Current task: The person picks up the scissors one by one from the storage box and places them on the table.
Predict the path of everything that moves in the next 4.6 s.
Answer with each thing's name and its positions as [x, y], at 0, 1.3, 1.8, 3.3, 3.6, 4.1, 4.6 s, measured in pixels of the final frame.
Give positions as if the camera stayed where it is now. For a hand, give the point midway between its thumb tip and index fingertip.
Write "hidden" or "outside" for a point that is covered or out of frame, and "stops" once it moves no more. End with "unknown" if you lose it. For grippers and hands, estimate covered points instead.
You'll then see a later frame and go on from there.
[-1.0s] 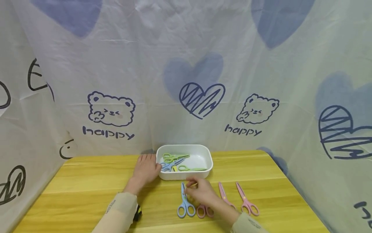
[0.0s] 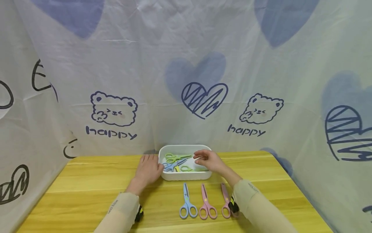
green scissors: [188, 169] [187, 170] [186, 168] [189, 159] [189, 159] [189, 160] [185, 167]
left hand: [160, 159] [159, 158] [159, 159] [159, 159] [159, 159] [159, 157] [167, 156]
right hand: [193, 156] [188, 166] [188, 166] [186, 155] [187, 153] [187, 155] [186, 160]

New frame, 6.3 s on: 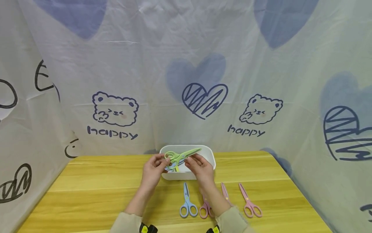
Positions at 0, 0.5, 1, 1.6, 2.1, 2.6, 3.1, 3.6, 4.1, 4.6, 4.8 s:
green scissors: [181, 157] [183, 159] [184, 165] [174, 187] [170, 196] [170, 198] [169, 199] [169, 202] stops
left hand: [168, 156] [172, 160] [166, 151] [160, 154] [160, 156] stops
right hand: [189, 154] [188, 155] [187, 157] [177, 173] [172, 182] [170, 184] [169, 185] [170, 186] [171, 185] [169, 187] [168, 187]

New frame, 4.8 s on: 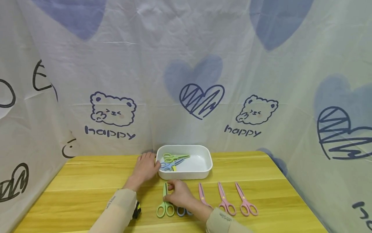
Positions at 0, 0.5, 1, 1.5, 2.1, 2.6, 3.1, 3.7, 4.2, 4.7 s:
left hand: [158, 157] [158, 157] [157, 157] [157, 157] [157, 157] [158, 155] [167, 153] [176, 152] [178, 157] [177, 159]
right hand: [166, 187] [170, 174] [193, 154] [206, 152] [208, 155] stops

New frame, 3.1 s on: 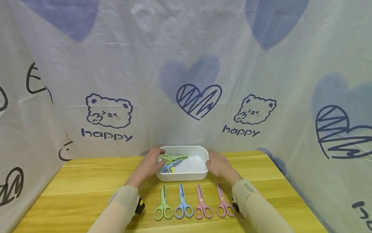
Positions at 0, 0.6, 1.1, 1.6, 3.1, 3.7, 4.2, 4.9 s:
blue scissors: [169, 166] [169, 166] [169, 166] [170, 166] [175, 167] [175, 165] [175, 160] [172, 157]
left hand: [165, 154] [174, 153] [177, 158] [175, 160] [177, 163] [178, 161] [177, 155] [175, 148]

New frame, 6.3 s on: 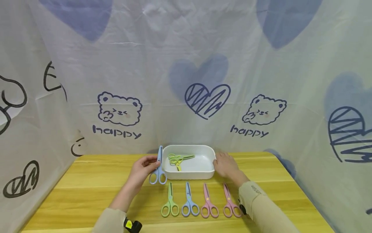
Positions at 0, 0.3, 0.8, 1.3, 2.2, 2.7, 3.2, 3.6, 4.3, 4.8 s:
blue scissors: [159, 168] [153, 177] [148, 190] [149, 196] [151, 201] [151, 201] [150, 202] [152, 205] stops
left hand: [159, 158] [154, 165] [150, 177] [150, 184] [153, 188] [152, 189] [151, 189] [152, 182] [165, 157] [178, 148]

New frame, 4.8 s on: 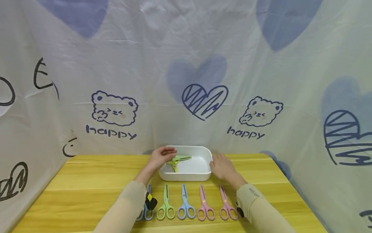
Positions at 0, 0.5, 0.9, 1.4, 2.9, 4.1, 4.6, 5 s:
green scissors: [177, 160] [177, 160] [179, 159] [178, 162] [176, 160] [168, 160] [162, 168] [154, 174]
left hand: [174, 149] [181, 150] [181, 154] [179, 158] [181, 149] [169, 148] [162, 154] [156, 159]

